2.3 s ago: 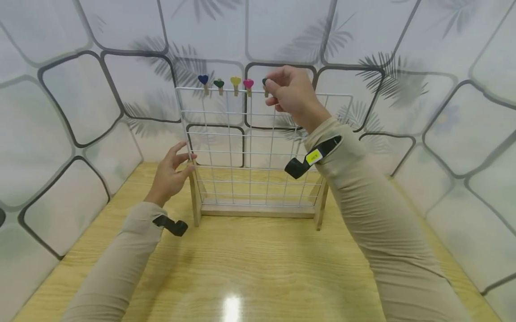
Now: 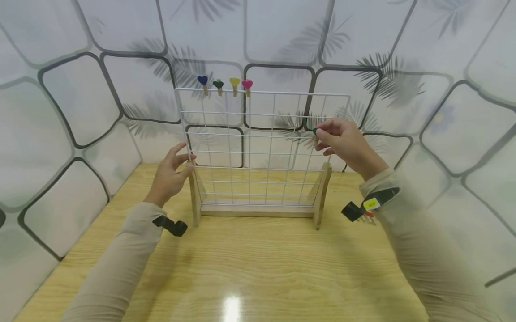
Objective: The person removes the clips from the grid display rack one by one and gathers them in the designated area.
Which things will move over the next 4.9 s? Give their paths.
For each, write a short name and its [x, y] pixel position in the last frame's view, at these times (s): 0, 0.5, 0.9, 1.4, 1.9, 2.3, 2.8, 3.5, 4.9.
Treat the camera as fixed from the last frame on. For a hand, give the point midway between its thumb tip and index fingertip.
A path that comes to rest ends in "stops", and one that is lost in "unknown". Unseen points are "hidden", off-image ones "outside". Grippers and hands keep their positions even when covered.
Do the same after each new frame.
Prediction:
green heart clip: [316, 137] [342, 157] [354, 172] [357, 194] [356, 215] [354, 224] [352, 231] stops
right hand: [316, 132] [341, 152] [353, 168] [356, 191] [356, 209] [355, 221] [352, 228] [352, 227] [301, 127]

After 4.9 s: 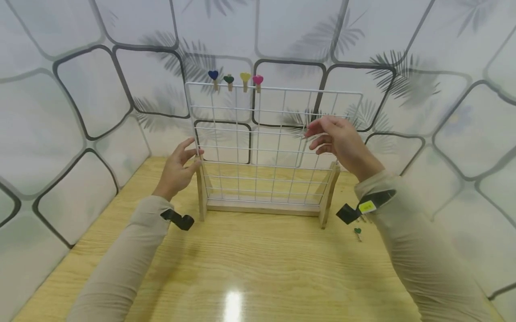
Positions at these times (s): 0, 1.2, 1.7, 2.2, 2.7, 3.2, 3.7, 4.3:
pink heart clip: [258, 83] [258, 83] [258, 83] [256, 84] [258, 84] [258, 83] [257, 83] [263, 68]
right hand: [311, 125] [275, 82] [258, 80] [253, 80] [255, 81] [256, 80] [256, 80] [262, 63]

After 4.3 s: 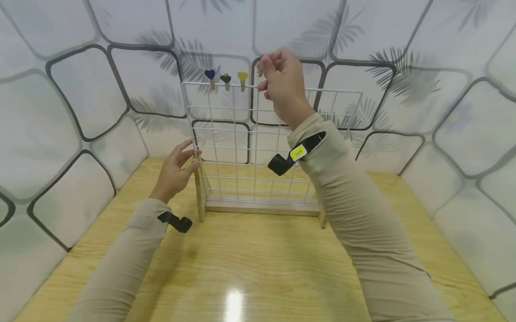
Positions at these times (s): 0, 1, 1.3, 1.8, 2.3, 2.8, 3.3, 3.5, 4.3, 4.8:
pink heart clip: [260, 67] [297, 112] [312, 130] [331, 162] [350, 185] [362, 201] [371, 213] [371, 216] [370, 230] [369, 232]
right hand: [260, 61] [294, 108] [309, 125] [328, 156] [347, 179] [359, 193] [368, 206] [368, 212] [367, 229] [365, 231]

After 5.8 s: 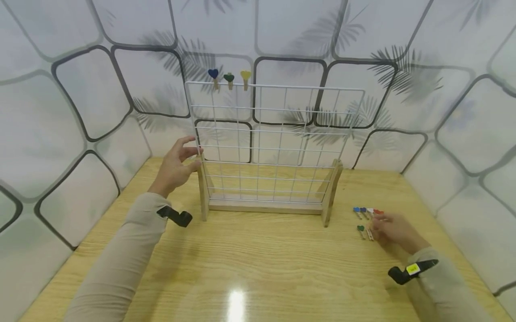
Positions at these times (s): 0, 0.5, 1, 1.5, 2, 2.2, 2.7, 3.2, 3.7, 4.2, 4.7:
yellow heart clip: [246, 79] [246, 79] [246, 79] [246, 79] [246, 79] [246, 79] [246, 79] [244, 79] [245, 80] [244, 67] [274, 102]
right hand: [371, 221] [365, 187] [344, 157] [322, 130] [301, 101] [290, 89] [265, 67] [243, 73] [242, 74] [243, 60] [272, 97]

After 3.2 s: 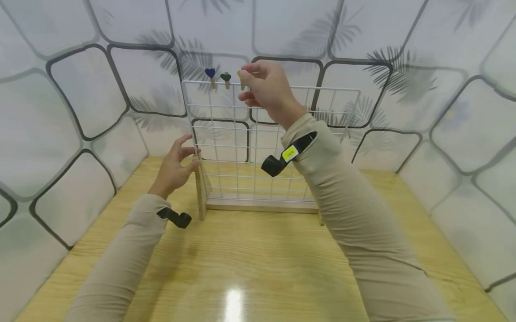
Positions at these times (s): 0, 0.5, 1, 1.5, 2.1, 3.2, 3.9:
yellow heart clip: [241, 79] [242, 80] [241, 67] [271, 101] [329, 168] [377, 230] [373, 234]
right hand: [240, 73] [239, 74] [240, 60] [268, 97] [326, 161] [374, 227] [377, 223]

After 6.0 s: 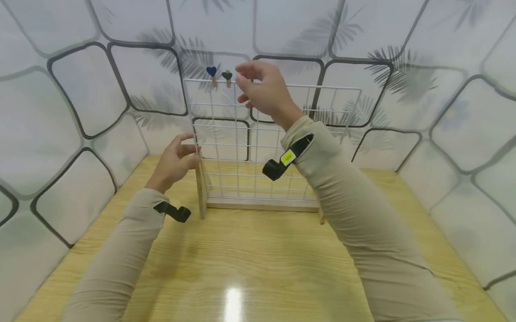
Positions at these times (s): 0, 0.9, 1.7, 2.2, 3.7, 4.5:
green heart clip: [227, 78] [227, 78] [238, 87] [281, 121] [378, 222] [380, 232]
right hand: [236, 74] [223, 74] [236, 80] [278, 117] [374, 215] [379, 227]

